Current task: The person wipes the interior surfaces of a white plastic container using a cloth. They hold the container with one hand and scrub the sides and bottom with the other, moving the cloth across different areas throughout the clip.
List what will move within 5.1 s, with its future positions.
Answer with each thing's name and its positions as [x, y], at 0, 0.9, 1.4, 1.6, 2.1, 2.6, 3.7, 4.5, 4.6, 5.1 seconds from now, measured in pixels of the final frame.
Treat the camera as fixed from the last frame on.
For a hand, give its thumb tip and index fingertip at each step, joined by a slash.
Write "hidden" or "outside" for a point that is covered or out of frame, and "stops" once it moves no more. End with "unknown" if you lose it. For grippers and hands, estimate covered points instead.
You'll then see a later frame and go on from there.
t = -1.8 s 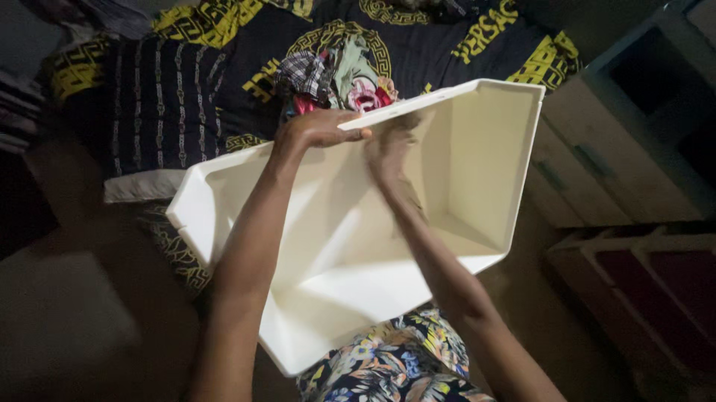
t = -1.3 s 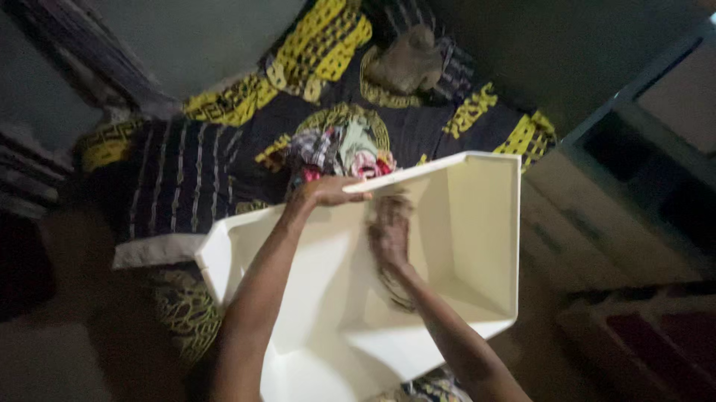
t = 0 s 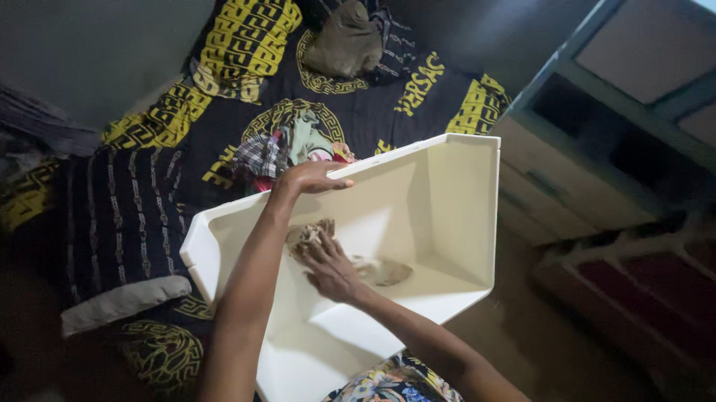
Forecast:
white plastic container: [347, 266] [346, 258] [349, 220] [346, 212] [350, 228] [351, 237] [352, 225] [358, 228] stops
beige cleaning cloth: [341, 255] [343, 240] [404, 173] [382, 146] [339, 202] [355, 203] [386, 157] [340, 240] [325, 226] [312, 230]
left hand: [351, 186]/[350, 166] [336, 186]/[334, 170] [339, 146]/[339, 132] [339, 126]/[337, 113] [338, 149]/[326, 129] [337, 154]/[334, 150] [344, 146]/[334, 124] [339, 152]/[333, 138] [339, 154]/[330, 137] [331, 152]/[321, 143]
right hand: [313, 271]/[303, 244] [310, 267]/[292, 242] [386, 160]/[404, 129] [358, 153]/[365, 120] [334, 211]/[321, 194] [334, 191]/[326, 186] [369, 164]/[364, 132] [317, 276]/[293, 260] [321, 244]/[296, 226] [260, 248]/[243, 228]

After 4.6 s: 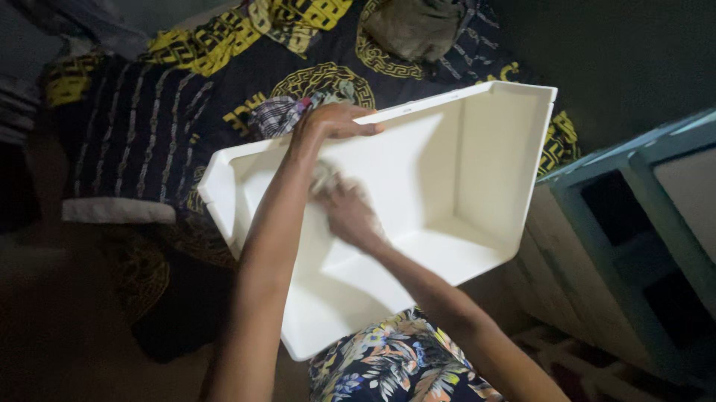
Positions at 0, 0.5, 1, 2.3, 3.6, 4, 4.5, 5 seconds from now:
white plastic container: [375, 210] [373, 211] [375, 207] [353, 206] [354, 201] [354, 195] [358, 195] [348, 190]
beige cleaning cloth: [341, 199] [329, 198] [357, 248] [403, 167] [371, 176] [346, 193] [368, 240] [395, 226]
left hand: [380, 131]/[373, 112] [372, 127]/[361, 116] [371, 123]/[366, 119] [357, 127]/[346, 110] [354, 124]/[349, 114] [361, 120]/[353, 110] [369, 117]/[360, 105] [365, 112]/[354, 100]
right hand: [332, 214]/[313, 190] [273, 200]/[264, 175] [302, 287]/[283, 274] [384, 132]/[406, 103] [366, 160]/[375, 124] [302, 217]/[290, 185] [357, 275]/[349, 258] [368, 256]/[364, 244]

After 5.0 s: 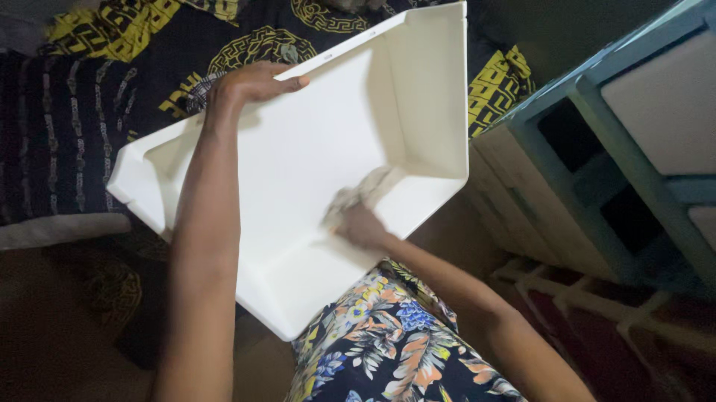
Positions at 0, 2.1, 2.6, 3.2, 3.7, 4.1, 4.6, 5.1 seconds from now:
white plastic container: [304, 168] hidden [321, 163] [306, 167] [296, 168] [301, 172] [316, 162] [309, 151]
beige cleaning cloth: [360, 199] [352, 249] [332, 215] [384, 175] [376, 179] [379, 187] [433, 248] [481, 237]
right hand: [336, 233]/[332, 222] [353, 259]/[334, 245] [308, 252]/[304, 242] [386, 174]/[395, 157] [390, 178]/[392, 171] [389, 187]/[389, 178] [447, 251]/[444, 240] [506, 229]/[496, 225]

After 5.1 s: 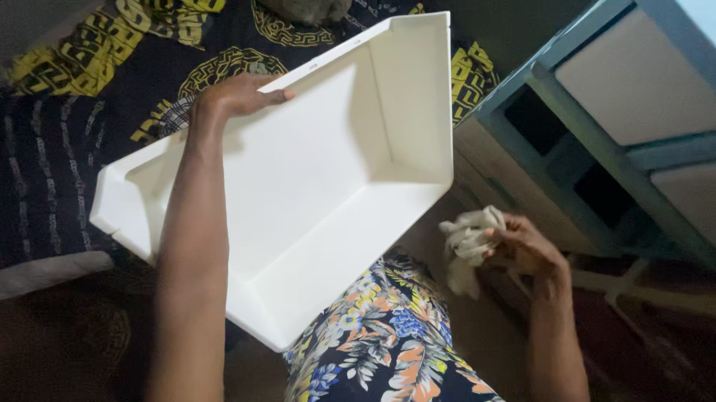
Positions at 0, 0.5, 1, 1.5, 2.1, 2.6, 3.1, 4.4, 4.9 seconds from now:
white plastic container: [291, 179] [296, 187] [298, 195] [299, 195] [301, 192] [297, 185] [316, 180] [308, 179] [316, 177]
beige cleaning cloth: [470, 243] [334, 170] [366, 196] [353, 209] [400, 208] [306, 254] [363, 221] [447, 266] [354, 230]
left hand: [295, 94]/[279, 77] [293, 109]/[278, 89] [293, 114]/[279, 97] [294, 117]/[280, 96] [295, 115]/[281, 96] [285, 112]/[276, 97] [302, 109]/[293, 93] [292, 107]/[280, 93] [306, 106]/[295, 92]
right hand: [493, 233]/[482, 230] [392, 147]/[395, 132] [339, 225]/[348, 213] [349, 206]/[374, 177] [395, 226]/[399, 196] [311, 263]/[314, 249] [367, 231]/[352, 217] [427, 245]/[425, 248] [342, 234]/[333, 218]

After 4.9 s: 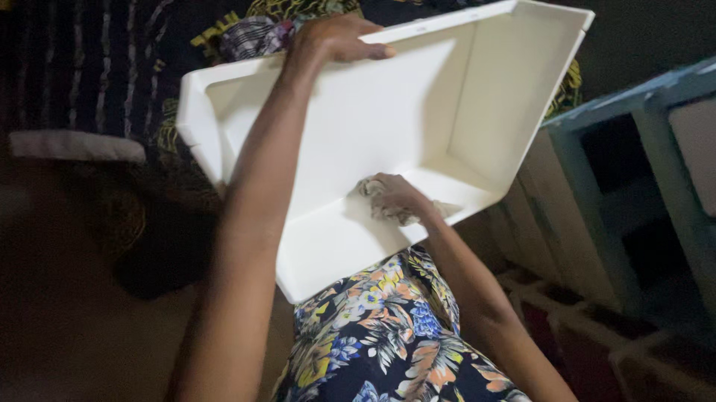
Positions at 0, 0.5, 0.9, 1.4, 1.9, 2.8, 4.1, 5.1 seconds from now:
white plastic container: [375, 136] [389, 146] [383, 143] [385, 141] [387, 133] [382, 149] [360, 151] [360, 151]
beige cleaning cloth: [389, 202] [366, 207] [491, 277] [418, 179] [390, 187] [413, 187] [329, 137] [424, 105]
left hand: [395, 56]/[385, 39] [405, 62]/[390, 34] [412, 59]/[402, 38] [408, 57]/[399, 39] [398, 60]/[387, 36] [398, 67]/[385, 46] [387, 47]/[372, 42] [383, 60]/[369, 40]
right hand: [377, 203]/[372, 184] [346, 230]/[330, 223] [470, 267]/[470, 268] [420, 176]/[421, 165] [339, 209]/[334, 205] [379, 184]/[391, 170] [287, 163]/[280, 134] [426, 83]/[438, 54]

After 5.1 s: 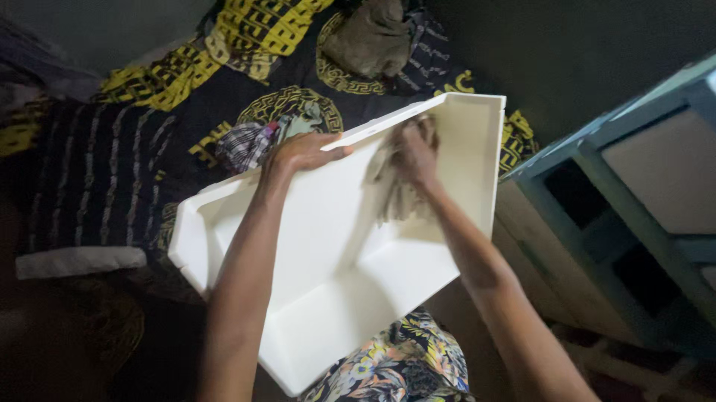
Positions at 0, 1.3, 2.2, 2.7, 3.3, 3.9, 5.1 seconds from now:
white plastic container: [345, 234] [350, 235] [368, 223] [374, 224] [367, 226] [369, 220] [338, 235]
beige cleaning cloth: [397, 176] [292, 224] [267, 232] [269, 254] [310, 293] [258, 247] [331, 196]
left hand: [349, 153]/[335, 135] [340, 151]/[328, 137] [344, 146]/[330, 130] [346, 149]/[334, 136] [340, 149]/[328, 132] [342, 148]/[332, 138] [333, 152]/[320, 137]
right hand: [395, 157]/[399, 132] [283, 239]/[268, 219] [252, 271]/[241, 243] [241, 251]/[226, 222] [266, 314]/[249, 293] [241, 270]/[236, 242] [309, 210]/[299, 184]

